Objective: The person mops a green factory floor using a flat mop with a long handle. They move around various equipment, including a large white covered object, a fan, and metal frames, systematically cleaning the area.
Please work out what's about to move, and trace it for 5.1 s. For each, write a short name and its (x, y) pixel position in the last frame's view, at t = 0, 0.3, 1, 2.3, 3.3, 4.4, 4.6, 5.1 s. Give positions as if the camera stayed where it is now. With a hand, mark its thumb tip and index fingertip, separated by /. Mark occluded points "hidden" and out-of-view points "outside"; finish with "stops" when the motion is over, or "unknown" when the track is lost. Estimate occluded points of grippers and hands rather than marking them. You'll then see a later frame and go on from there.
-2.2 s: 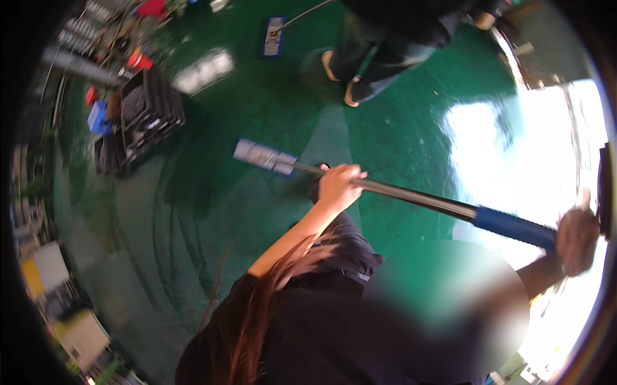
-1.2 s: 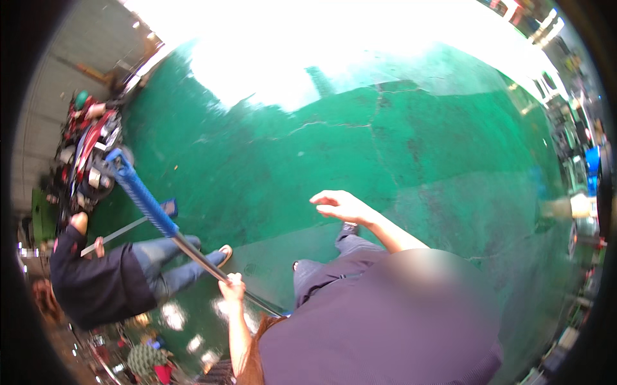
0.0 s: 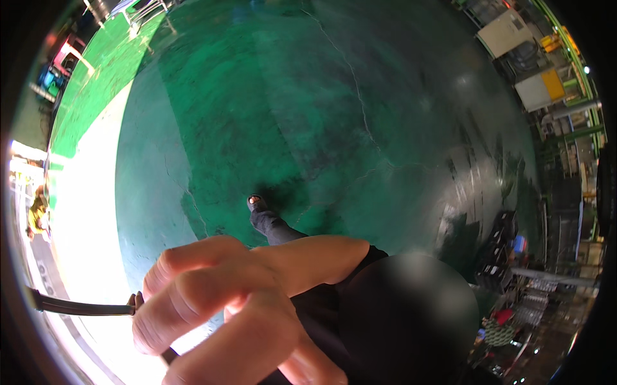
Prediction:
flat mop with metal pole and blue grip: (108, 310) (73, 268) (57, 209) (55, 113) (98, 68) (61, 145) (67, 141) (83, 127)
left hand: (145, 293)/(150, 303) (92, 247)/(93, 262) (69, 205)/(68, 212) (72, 123)/(72, 122) (116, 74)/(117, 72) (73, 159)/(72, 152) (80, 156)/(82, 144) (113, 129)/(114, 120)

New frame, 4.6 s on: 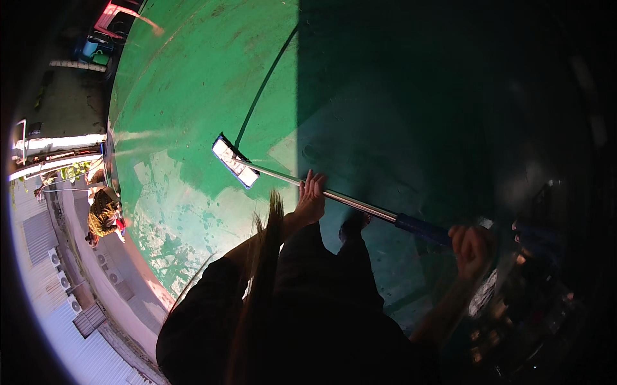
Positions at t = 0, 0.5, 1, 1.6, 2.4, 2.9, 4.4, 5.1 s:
flat mop with metal pole and blue grip: (334, 195) (481, 220) (393, 315) (317, 326) (444, 339) (360, 383) outside outside
left hand: (320, 198)/(324, 176) (460, 193)/(468, 183) (391, 295)/(390, 291) (302, 296)/(303, 287) (445, 302)/(449, 297) (358, 365)/(358, 364) outside (331, 381)/(336, 379)
right hand: (474, 228)/(473, 254) (506, 322)/(499, 336) (510, 383)/outside (380, 365)/(378, 371) outside outside unknown

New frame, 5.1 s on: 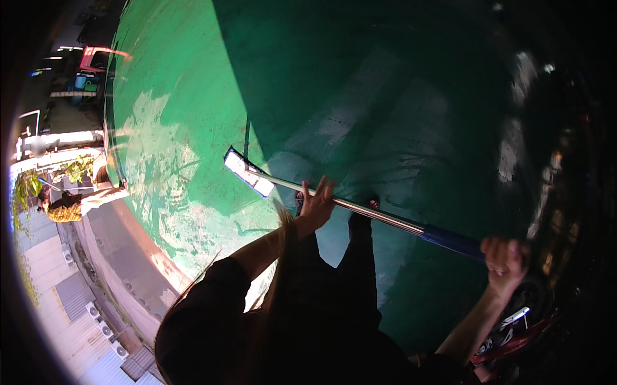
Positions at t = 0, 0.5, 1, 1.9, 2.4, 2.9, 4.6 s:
flat mop with metal pole and blue grip: (347, 204) (497, 151) (433, 266) (497, 280) (521, 275) (396, 351) (368, 379)
left hand: (330, 205)/(334, 189) (470, 131)/(474, 119) (424, 248)/(423, 241) (491, 273)/(499, 268) (509, 240)/(512, 232) (380, 327)/(378, 324) (363, 361)/(362, 359)
right hand: (517, 251)/(505, 270) (530, 282)/(528, 295) unknown

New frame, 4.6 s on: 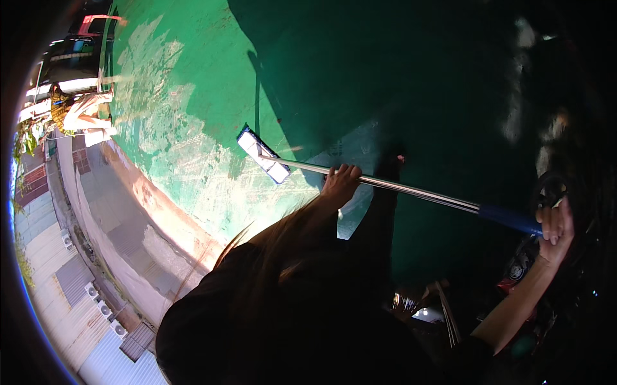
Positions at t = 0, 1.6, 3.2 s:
flat mop with metal pole and blue grip: (374, 182) (287, 326) (287, 364)
left hand: (359, 182)/(357, 176) (293, 290)/(292, 286) (292, 331)/(293, 330)
right hand: (566, 200)/(560, 227) outside outside

